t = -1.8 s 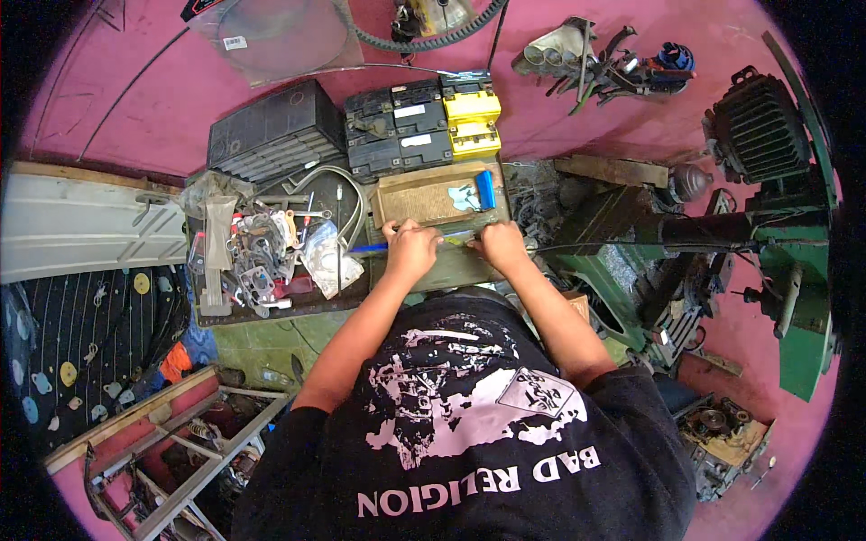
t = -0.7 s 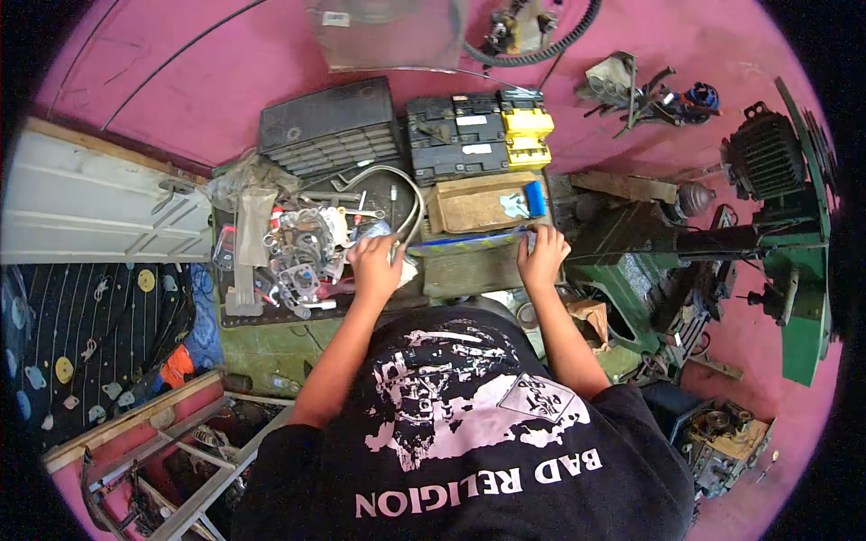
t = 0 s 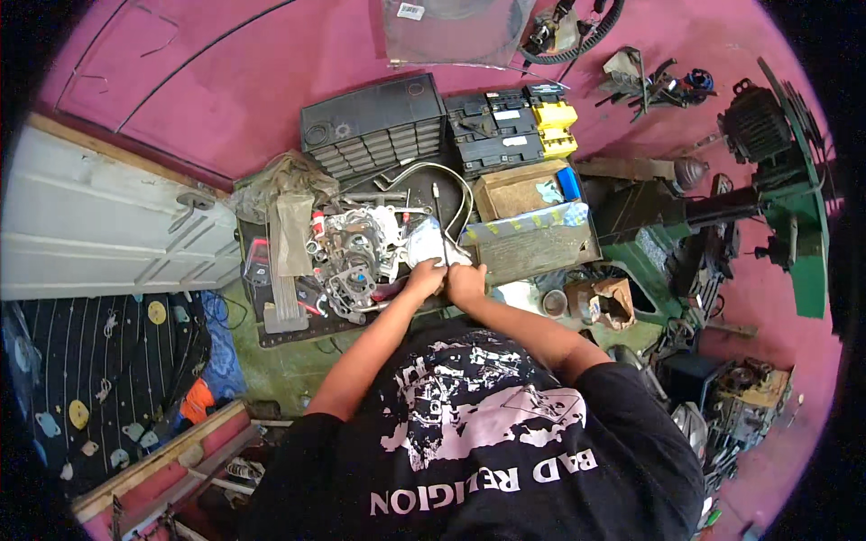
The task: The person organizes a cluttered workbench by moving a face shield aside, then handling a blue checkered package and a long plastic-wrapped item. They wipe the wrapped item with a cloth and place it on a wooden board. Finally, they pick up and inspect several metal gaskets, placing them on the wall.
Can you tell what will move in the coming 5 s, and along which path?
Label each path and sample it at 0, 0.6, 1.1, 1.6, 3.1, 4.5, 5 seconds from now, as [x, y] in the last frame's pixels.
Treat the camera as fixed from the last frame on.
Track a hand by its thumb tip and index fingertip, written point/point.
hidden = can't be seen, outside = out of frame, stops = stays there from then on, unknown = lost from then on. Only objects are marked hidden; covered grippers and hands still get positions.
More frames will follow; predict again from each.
black control cable with metal ends: [445, 260] [457, 278] [621, 215] [616, 202] [621, 222] [632, 223] [633, 224]
left hand: [443, 269]/[444, 263] [455, 271]/[457, 268] [555, 232]/[550, 225] [536, 217]/[530, 210] [527, 224]/[521, 220] [527, 223]/[522, 222] [532, 227]/[527, 225]
right hand: [447, 283]/[453, 279] [482, 267]/[486, 237] [640, 212]/[631, 211] [630, 202]/[622, 201] [553, 212]/[544, 213] [553, 230]/[551, 225] [554, 227]/[555, 222]

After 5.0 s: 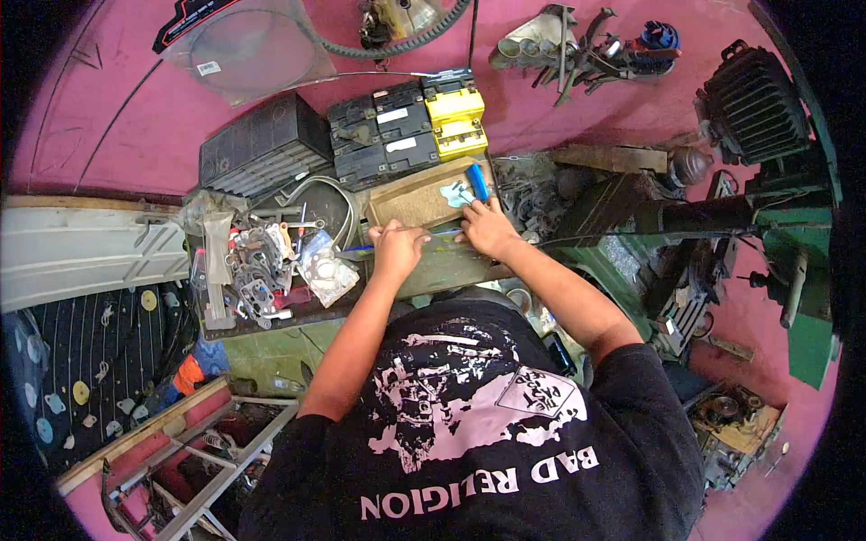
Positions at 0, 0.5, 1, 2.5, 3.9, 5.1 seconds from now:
long blue checkered plastic package: [430, 238] [432, 241] [427, 247] [441, 240] [413, 242] [424, 237]
black control cable with metal ends: [548, 241] [544, 243] [548, 244] [546, 244] [526, 228] [586, 230]
left hand: [427, 239]/[424, 236] [428, 243]/[428, 240] [466, 252]/[461, 237] [445, 241]/[439, 230] [255, 223]/[253, 217] [442, 224]/[441, 219]
right hand: [464, 236]/[470, 229] [475, 242]/[479, 236] [478, 244]/[481, 237] [486, 244]/[483, 236] [291, 208]/[290, 199] [544, 235]/[538, 228]

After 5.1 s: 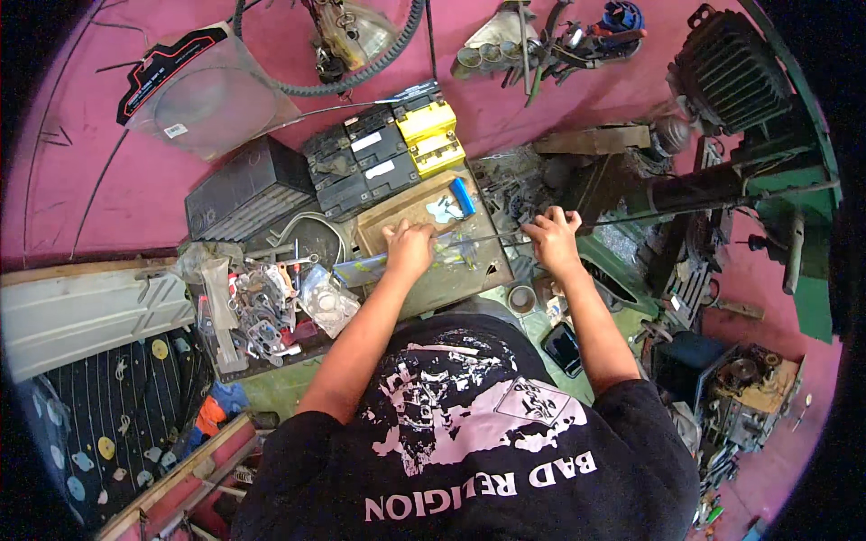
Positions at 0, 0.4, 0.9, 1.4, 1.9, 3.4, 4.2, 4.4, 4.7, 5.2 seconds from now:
black control cable with metal ends: [575, 227] [557, 236] [554, 240] [548, 243] [542, 242] [545, 238] [548, 237] [550, 239] [551, 241] [532, 259]
left hand: [433, 242]/[431, 236] [435, 256]/[432, 248] [429, 264]/[423, 258] [426, 267]/[422, 261] [420, 277]/[414, 275] [411, 264]/[409, 261] [441, 265]/[434, 259] [442, 268]/[435, 259] [443, 267]/[431, 251] [401, 257]/[393, 247]
right hand: [535, 236]/[528, 230] [476, 247]/[476, 242] [482, 252]/[481, 243] [457, 259]/[447, 248] [454, 267]/[449, 258] [460, 256]/[449, 240] [467, 258]/[466, 255] [466, 259]/[465, 256] [467, 248]/[470, 222] [414, 261]/[411, 248]

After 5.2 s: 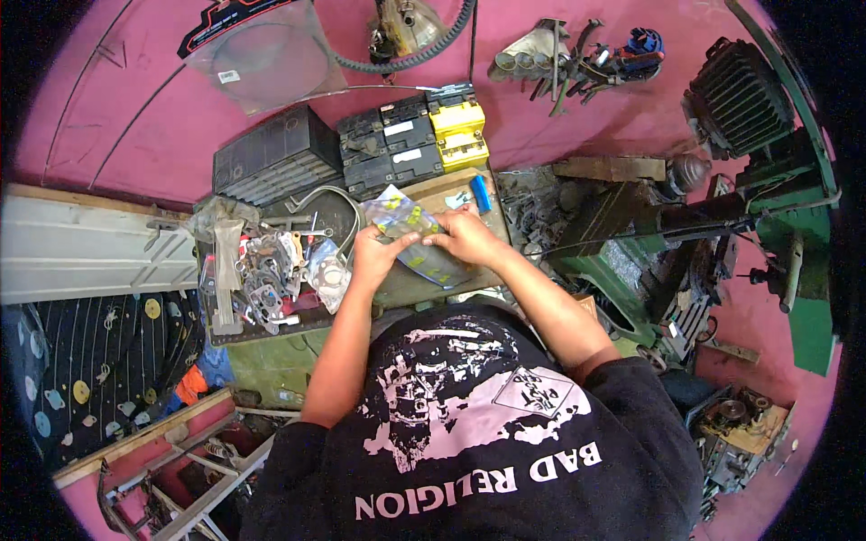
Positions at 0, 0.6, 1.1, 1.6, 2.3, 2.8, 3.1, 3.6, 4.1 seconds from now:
long blue checkered plastic package: [417, 237] [397, 254] [395, 262] [395, 261] [403, 263] [400, 259] [400, 255] [403, 262] [411, 256]
black control cable with metal ends: [541, 253] [545, 251] [553, 249] [554, 247] [569, 250] [572, 251] [574, 250] [560, 248] [559, 247]
left hand: [417, 236]/[410, 227] [369, 242]/[352, 264] [358, 252]/[359, 250] [350, 259]/[350, 252] [351, 273]/[351, 262] [351, 269]/[340, 250] [348, 258]/[339, 245] [353, 259]/[350, 255] [353, 258]/[354, 257]
right hand: [428, 244]/[426, 232] [446, 275]/[440, 259] [460, 285]/[453, 273] [476, 279]/[466, 263] [494, 261]/[489, 251] [492, 264]/[487, 247] [486, 259]/[488, 246] [492, 264]/[489, 257] [476, 244]/[469, 238]

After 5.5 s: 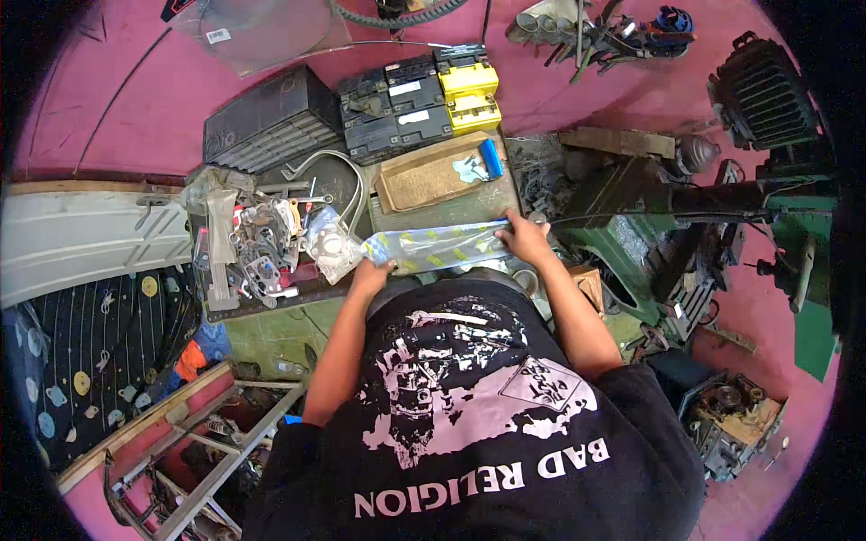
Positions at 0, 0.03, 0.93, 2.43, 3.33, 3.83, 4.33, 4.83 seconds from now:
long blue checkered plastic package: [438, 246] [438, 246] [439, 243] [446, 240] [446, 232] [439, 241] [438, 229] [450, 212]
left hand: [393, 259]/[387, 256] [393, 262]/[387, 259] [389, 255]/[386, 260] [392, 245]/[391, 254] [390, 229]/[399, 237] [399, 226]/[406, 234] [405, 213]/[412, 215] [442, 214]/[419, 183]
right hand: [497, 234]/[504, 217] [498, 233]/[507, 218] [503, 238]/[513, 239] [439, 264]/[434, 257] [481, 227]/[478, 222] [442, 254]/[439, 220] [456, 244]/[449, 221] [467, 225]/[461, 203]

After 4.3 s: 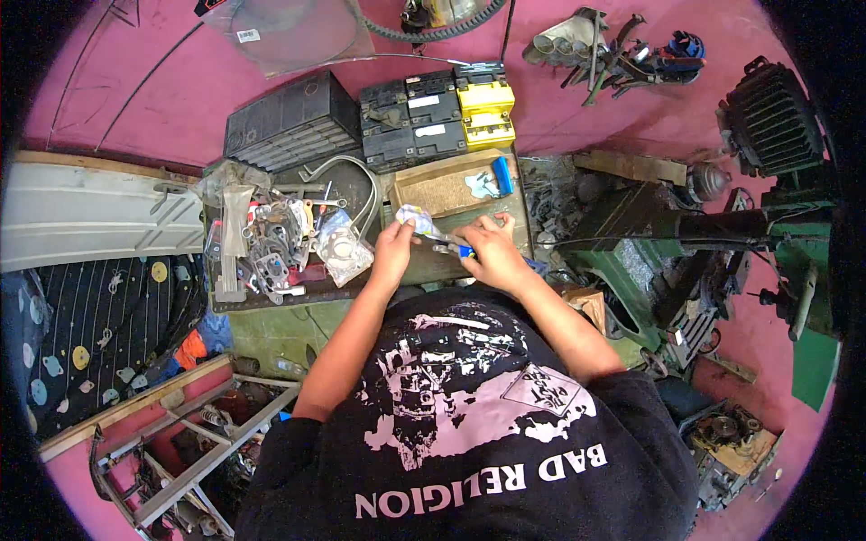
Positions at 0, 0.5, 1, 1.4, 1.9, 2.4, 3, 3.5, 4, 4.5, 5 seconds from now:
long blue checkered plastic package: [447, 241] [459, 225] [458, 221] [466, 215] [484, 211] [484, 206] [489, 202] [475, 193] [463, 207] [460, 208] [466, 216]
left hand: [416, 222]/[422, 225] [451, 226]/[431, 194] [443, 224]/[441, 202] [458, 223]/[475, 211] [433, 196]/[427, 187] [481, 222]/[470, 201] [471, 210]/[467, 216] [464, 193]/[459, 198] [454, 214]/[453, 209] [458, 207]/[446, 216] [457, 214]/[447, 220]
right hand: [462, 256]/[457, 233] [475, 239]/[470, 217] [470, 237]/[472, 212] [474, 236]/[474, 211] [489, 218]/[495, 195] [481, 220]/[484, 199] [487, 216]/[495, 197] [479, 221]/[483, 203] [471, 234]/[477, 215] [472, 233]/[481, 211] [476, 227]/[484, 206]

